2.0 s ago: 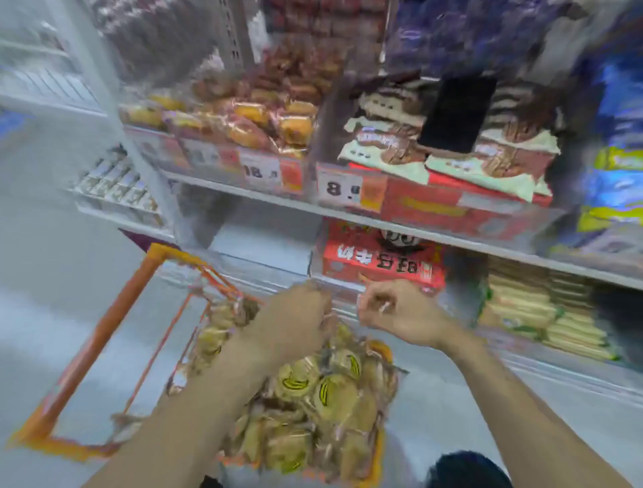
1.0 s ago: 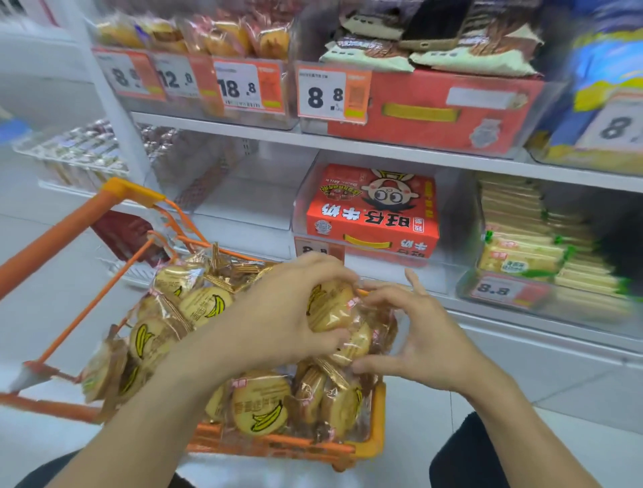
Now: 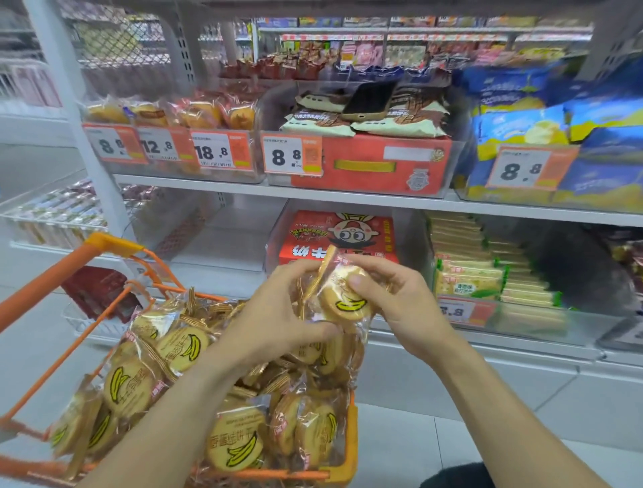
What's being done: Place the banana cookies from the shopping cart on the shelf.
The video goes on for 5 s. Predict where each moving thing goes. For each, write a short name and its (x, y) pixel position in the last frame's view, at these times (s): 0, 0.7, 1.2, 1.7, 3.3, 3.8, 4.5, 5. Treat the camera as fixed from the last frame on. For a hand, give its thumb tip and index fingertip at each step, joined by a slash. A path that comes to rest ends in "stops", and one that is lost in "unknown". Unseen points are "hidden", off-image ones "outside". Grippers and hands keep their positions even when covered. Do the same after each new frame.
wrapped banana cookie: (309, 290) (318, 282) (342, 290) (326, 249) (307, 198) hidden hidden hidden
wrapped banana cookie: (344, 294) (362, 282) (353, 292) (336, 255) (308, 202) (301, 209) stops
wrapped banana cookie: hidden hidden hidden (249, 338) (249, 338) (249, 338) (231, 273) (226, 281)
wrapped banana cookie: hidden hidden hidden (305, 340) (305, 340) (305, 340) (300, 337) (289, 268)
left hand: (343, 333)/(338, 266) (322, 275)/(302, 274) (358, 262)/(353, 274) (330, 261)/(321, 255) (274, 267)/(268, 249) (275, 262)/(256, 275) (232, 264)/(225, 255) (233, 284)/(217, 263)
right hand: (351, 278)/(343, 261) (370, 271)/(357, 270) (363, 268)/(354, 265) (329, 272)/(336, 252) (299, 206)/(320, 209) (284, 257)/(286, 259) (291, 356)/(278, 325) (281, 245)/(278, 262)

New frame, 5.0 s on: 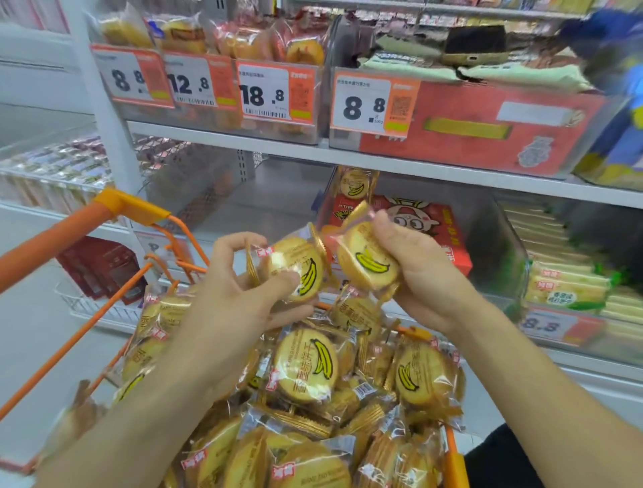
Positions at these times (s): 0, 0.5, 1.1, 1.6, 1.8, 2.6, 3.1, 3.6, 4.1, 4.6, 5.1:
wrapped banana cookie: (291, 269) (282, 269) (313, 257) (375, 222) (391, 211) (354, 181) hidden hidden hidden hidden hidden
wrapped banana cookie: (367, 257) (324, 263) (338, 266) (378, 229) (385, 218) (352, 189) stops
wrapped banana cookie: (305, 363) (305, 363) (305, 363) (305, 363) (305, 363) (305, 363) (305, 363) (306, 374) (307, 363) (309, 259) (313, 272)
wrapped banana cookie: (359, 315) (359, 315) (359, 315) (359, 315) (359, 315) (359, 315) (359, 315) (356, 316) (364, 297) (368, 238) (364, 254)
left hand: (298, 273)/(276, 242) (296, 232)/(295, 232) (332, 277)/(325, 238) (355, 237)/(335, 217) (331, 226)/(315, 212) (331, 251)/(313, 202) (333, 251)/(316, 209) (345, 341)/(330, 314) (339, 364)/(330, 326) (313, 244)/(302, 247) (322, 261)/(307, 253)
right hand: (372, 223)/(345, 247) (348, 273)/(348, 238) (342, 302)/(331, 233) (377, 241)/(381, 218) (379, 224)/(397, 210) (350, 194)/(378, 177) (373, 229)/(362, 223) (365, 306)/(340, 273) (366, 295)/(353, 260) (389, 247)/(376, 209) (377, 242)/(363, 224)

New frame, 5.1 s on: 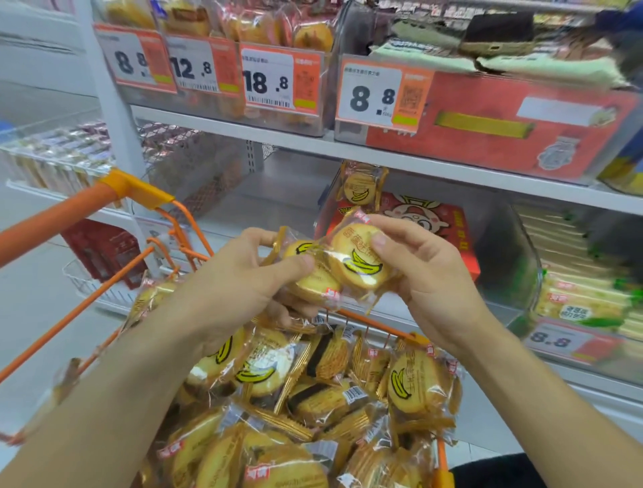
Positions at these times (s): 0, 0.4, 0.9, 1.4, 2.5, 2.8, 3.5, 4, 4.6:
wrapped banana cookie: (306, 272) (307, 264) (300, 287) (324, 274) (353, 191) hidden hidden hidden hidden
wrapped banana cookie: (361, 256) (370, 243) (342, 262) (347, 267) (351, 199) stops
wrapped banana cookie: (218, 354) (218, 354) (218, 354) (218, 354) (218, 354) (218, 354) (225, 330) (211, 290) (275, 291)
wrapped banana cookie: hidden hidden hidden hidden (295, 321) (295, 321) (293, 316) (309, 305) (348, 255)
left hand: (315, 260)/(302, 251) (327, 285)/(326, 269) (320, 251)/(345, 272) (348, 265)/(333, 244) (323, 257)/(326, 242) (332, 246)/(333, 230) (263, 337)/(267, 284) (215, 258)/(212, 290) (275, 328)/(276, 284)
right hand: (376, 243)/(363, 223) (386, 232)/(368, 228) (363, 266)/(358, 233) (356, 265)/(336, 248) (350, 204)/(358, 202) (364, 199)/(378, 200) (286, 333)/(281, 281) (325, 287)/(319, 250) (350, 257)/(328, 265)

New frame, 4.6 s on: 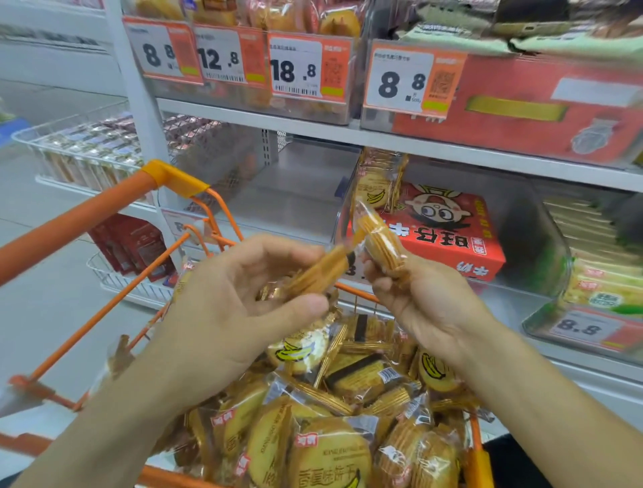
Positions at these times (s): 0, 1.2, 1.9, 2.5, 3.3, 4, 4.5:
wrapped banana cookie: (320, 274) (333, 279) (414, 206) (373, 195) hidden hidden hidden
wrapped banana cookie: (381, 241) (342, 313) (420, 213) (379, 199) (372, 204) stops
wrapped banana cookie: (298, 344) (298, 344) (298, 344) (298, 344) (298, 344) (304, 336) (299, 290)
left hand: (322, 308)/(317, 267) (328, 291)/(328, 275) (365, 220)/(346, 205) (369, 240)/(347, 189) (356, 250)/(342, 229) (328, 351)/(320, 273) (317, 274)/(281, 261)
right hand: (381, 244)/(360, 251) (347, 306)/(337, 239) (404, 224)/(420, 195) (367, 202)/(408, 175) (386, 208)/(410, 220) (345, 369)/(349, 328) (372, 320)/(354, 312)

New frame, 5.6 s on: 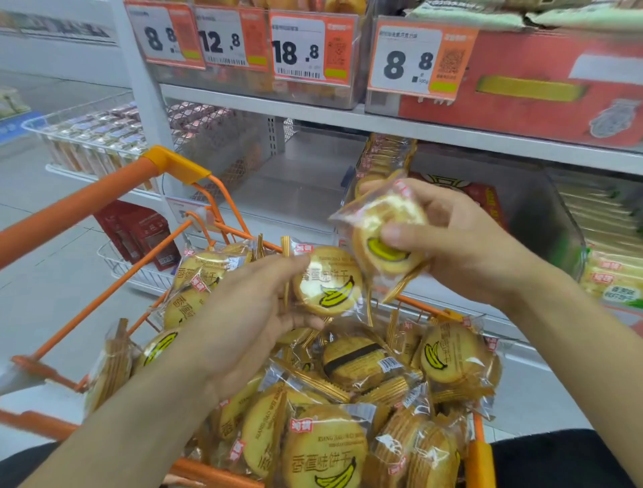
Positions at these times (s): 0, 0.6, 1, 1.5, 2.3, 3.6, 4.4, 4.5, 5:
wrapped banana cookie: (328, 281) (329, 263) (395, 215) (365, 226) hidden hidden hidden hidden hidden
wrapped banana cookie: (388, 232) (348, 276) (392, 223) (367, 231) hidden hidden hidden hidden hidden
wrapped banana cookie: hidden hidden hidden (303, 311) (297, 312) (314, 267) (325, 259) (322, 262) (346, 244)
wrapped banana cookie: hidden hidden (328, 290) (328, 290) (328, 290) (367, 243) (358, 251) (350, 255) (371, 258)
left hand: (311, 263)/(335, 272) (346, 270)/(348, 254) (334, 300)/(334, 260) (336, 299)/(341, 266) (337, 315)/(331, 296) (355, 305)/(316, 243) (321, 212)/(353, 233) (338, 238)/(351, 236) (374, 274)/(367, 219)
right hand: (375, 242)/(365, 207) (352, 291)/(333, 226) (387, 236)/(397, 193) (367, 233)/(361, 215) (397, 261)/(392, 250) (381, 248)/(371, 200) (385, 273)/(385, 267) (376, 277)/(370, 274) (369, 294)/(356, 216)

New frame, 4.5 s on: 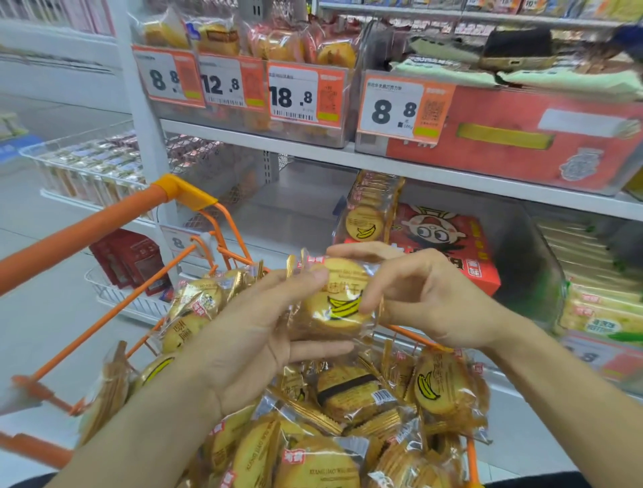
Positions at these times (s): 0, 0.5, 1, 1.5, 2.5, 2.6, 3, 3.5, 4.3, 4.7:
wrapped banana cookie: (311, 299) (335, 281) (425, 258) (404, 282) (403, 299) (403, 299) hidden hidden hidden hidden
wrapped banana cookie: (339, 293) (359, 296) (427, 266) (406, 287) (403, 304) (403, 304) hidden hidden hidden hidden
wrapped banana cookie: (316, 467) (316, 467) (316, 467) (316, 467) (320, 485) (317, 487) (315, 473) (320, 391) (361, 256) (343, 279)
wrapped banana cookie: hidden hidden hidden hidden (299, 329) (299, 329) (299, 329) (298, 317) (298, 298) (296, 319)
left hand: (327, 276)/(340, 271) (362, 310)/(355, 257) (356, 334)/(333, 343) (359, 350)/(343, 350) (346, 475)/(368, 387) (351, 480)/(363, 394) (341, 432)/(336, 416) (349, 353)/(340, 343) (308, 294)/(303, 279) (285, 262)/(289, 273)
right hand: (364, 313)/(359, 310) (358, 329)/(345, 251) (420, 278)/(414, 238) (407, 286)/(406, 287) (405, 270)/(420, 289) (398, 273)/(392, 273) (391, 452)/(361, 388) (333, 371)/(339, 355) (374, 258)/(349, 237) (355, 284)/(336, 262)

